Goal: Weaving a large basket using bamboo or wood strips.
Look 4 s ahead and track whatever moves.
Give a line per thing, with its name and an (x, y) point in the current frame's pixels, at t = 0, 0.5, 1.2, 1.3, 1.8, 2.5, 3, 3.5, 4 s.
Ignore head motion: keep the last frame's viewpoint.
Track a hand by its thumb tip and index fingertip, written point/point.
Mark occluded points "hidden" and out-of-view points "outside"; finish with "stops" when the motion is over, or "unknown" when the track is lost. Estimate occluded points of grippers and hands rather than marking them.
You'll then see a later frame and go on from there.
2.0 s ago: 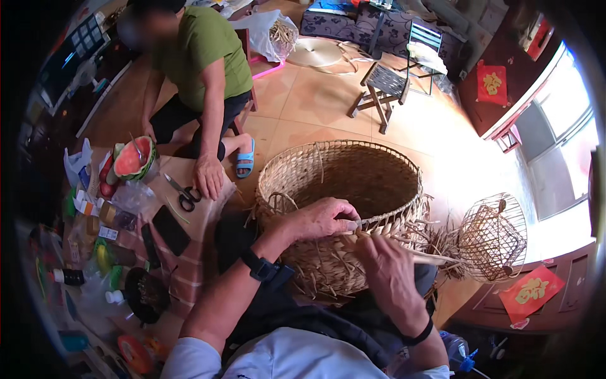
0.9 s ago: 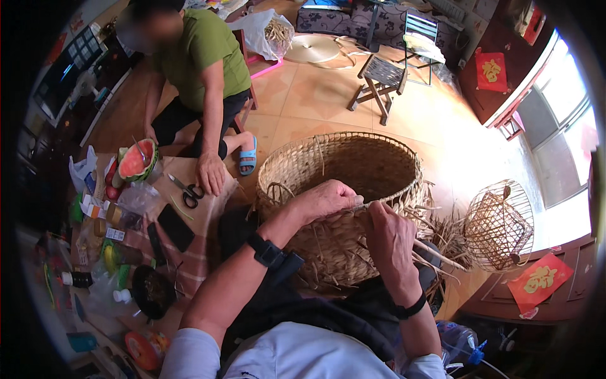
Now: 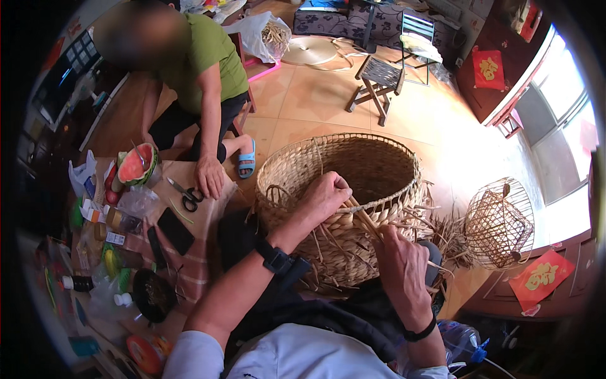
bunch of dried weaving strips: (369, 223) (361, 218) (365, 173) (360, 167) (396, 169) (401, 179) (389, 177) (378, 175) (382, 172)
left hand: (353, 192)/(346, 192) (345, 175)/(341, 173) (351, 215)/(341, 205) (349, 214)/(342, 204) (357, 215)/(354, 205) (363, 223)/(369, 208) (365, 227)/(374, 217) (371, 219)/(367, 205) (365, 218)/(367, 205)
right hand: (381, 240)/(386, 238) (368, 210)/(385, 214) (368, 158)/(369, 162) (366, 160)/(364, 162) (424, 167)/(420, 156) (386, 233)/(387, 220) (379, 231)/(384, 215) (377, 223)/(379, 218) (379, 213)/(379, 208)

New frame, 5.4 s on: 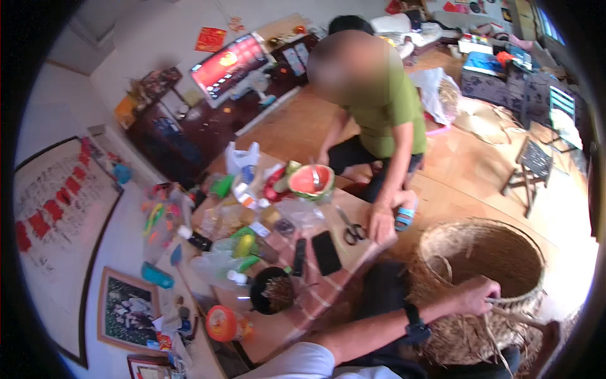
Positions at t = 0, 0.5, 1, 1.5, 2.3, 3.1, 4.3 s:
large woven basket: (478, 284) (469, 280) (467, 281) (468, 283) (466, 285) (465, 283) (470, 281)
bunch of dried weaving strips: (519, 318) (502, 309) (501, 311) (523, 329) (518, 329) (486, 302) (489, 323)
left hand: (487, 305)/(493, 297) (480, 294)/(479, 291) (475, 300)/(482, 294) (478, 302)/(482, 294) (490, 284)/(485, 294) (477, 274)/(478, 269) (481, 301)/(492, 287)
right hand: (540, 328)/(539, 327) (492, 331)/(503, 324) (467, 333)/(471, 328) (496, 304)/(499, 301) (493, 301)/(495, 303) (496, 311)/(502, 317) (518, 291)/(520, 284)

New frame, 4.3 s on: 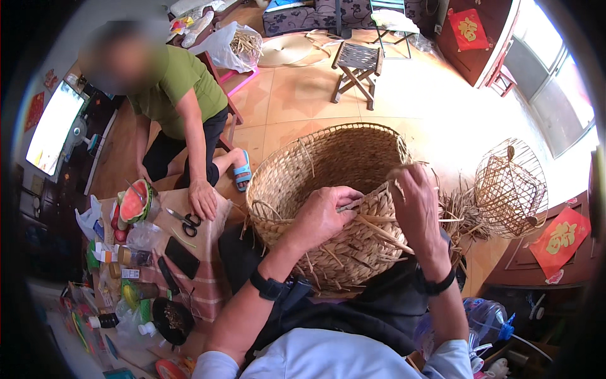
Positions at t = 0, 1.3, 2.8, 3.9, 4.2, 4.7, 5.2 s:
large woven basket: (329, 203) (332, 199) (352, 212) (381, 208) (376, 206) (373, 204) (348, 202)
bunch of dried weaving strips: (383, 230) hidden (405, 244) (382, 228) (376, 227) (381, 224) (392, 221)
left hand: (356, 215)/(362, 195) (372, 211)/(366, 200) (367, 215)/(364, 203) (334, 207)/(324, 199) (329, 208)/(318, 200) (329, 209)/(322, 200) (346, 190)/(342, 205)
right hand: (395, 184)/(392, 177) (379, 209)/(382, 207) (445, 251)/(445, 251) (417, 312)/(422, 310) (399, 303)/(400, 302) (374, 323)/(373, 324) (423, 290)/(424, 291)

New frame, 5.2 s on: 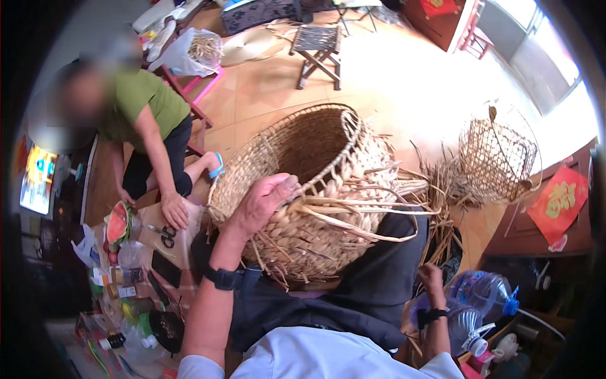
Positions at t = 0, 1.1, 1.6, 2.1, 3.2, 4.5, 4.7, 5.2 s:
large woven basket: (303, 191) (283, 197) (287, 198) (293, 195) (286, 198) (288, 197) (287, 197) (283, 198)
bunch of dried weaving strips: (355, 207) (387, 209) (373, 178) (338, 200) (353, 193) (397, 194) (402, 194) (395, 200)
left hand: (295, 180)/(299, 196) (314, 193)/(313, 182) (311, 193)/(306, 185) (308, 197)/(303, 194) (315, 204)/(325, 188) (321, 178)/(325, 190) (319, 175)/(323, 191) (313, 180)/(316, 190)
right hand: (418, 271)/(419, 272) (325, 196)/(327, 192) (330, 200)/(330, 187) (351, 193)/(346, 179) (335, 227)/(335, 223) (329, 189)/(337, 188) (330, 189)/(339, 188) (334, 197)/(335, 193)

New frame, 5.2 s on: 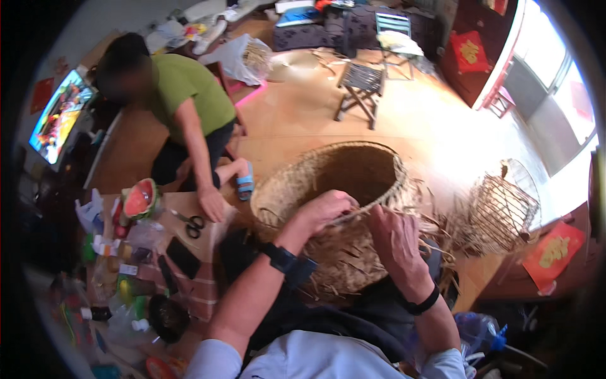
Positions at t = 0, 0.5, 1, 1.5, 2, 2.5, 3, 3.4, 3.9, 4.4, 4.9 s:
bunch of dried weaving strips: (428, 232) (385, 219) (377, 224) (347, 227) (351, 238) (341, 228) (345, 204) (358, 188) (356, 188) (381, 210) (370, 198)
left hand: (361, 206)/(360, 216) (362, 199)/(353, 197) (347, 219)/(338, 220) (329, 234)/(321, 221) (340, 233)/(329, 218) (338, 230)/(327, 219) (338, 229)/(328, 218) (338, 231)/(328, 220) (339, 234)/(330, 220) (344, 231)/(342, 221) (343, 237)/(348, 227)
right hand: (380, 223)/(382, 219) (383, 207)/(396, 200) (384, 213)/(394, 205) (356, 221)/(370, 219) (336, 222)/(346, 215) (338, 208)/(335, 209) (345, 180)/(343, 173) (368, 162)/(370, 154) (389, 138)/(388, 126) (349, 241)/(348, 229) (351, 244)/(355, 241)

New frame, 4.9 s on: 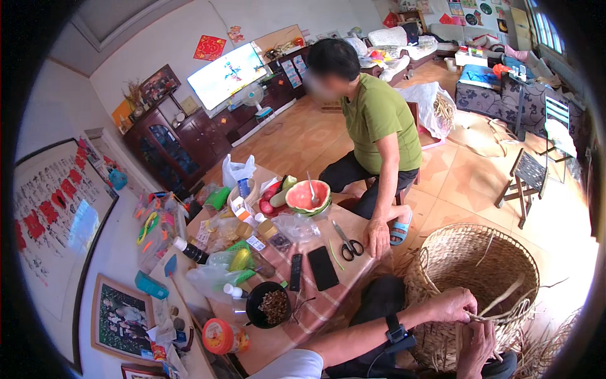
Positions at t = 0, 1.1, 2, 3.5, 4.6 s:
bunch of dried weaving strips: (502, 297) (484, 276) (476, 329) (486, 362) (445, 344)
left hand: (465, 321)/(472, 314) (465, 317)/(464, 310) (460, 315)/(466, 308) (448, 314)/(453, 308) (423, 297)/(427, 287)
right hand: (468, 330)/(472, 328) (465, 323)/(472, 324) (453, 350)/(454, 339) (457, 336)/(464, 327) outside

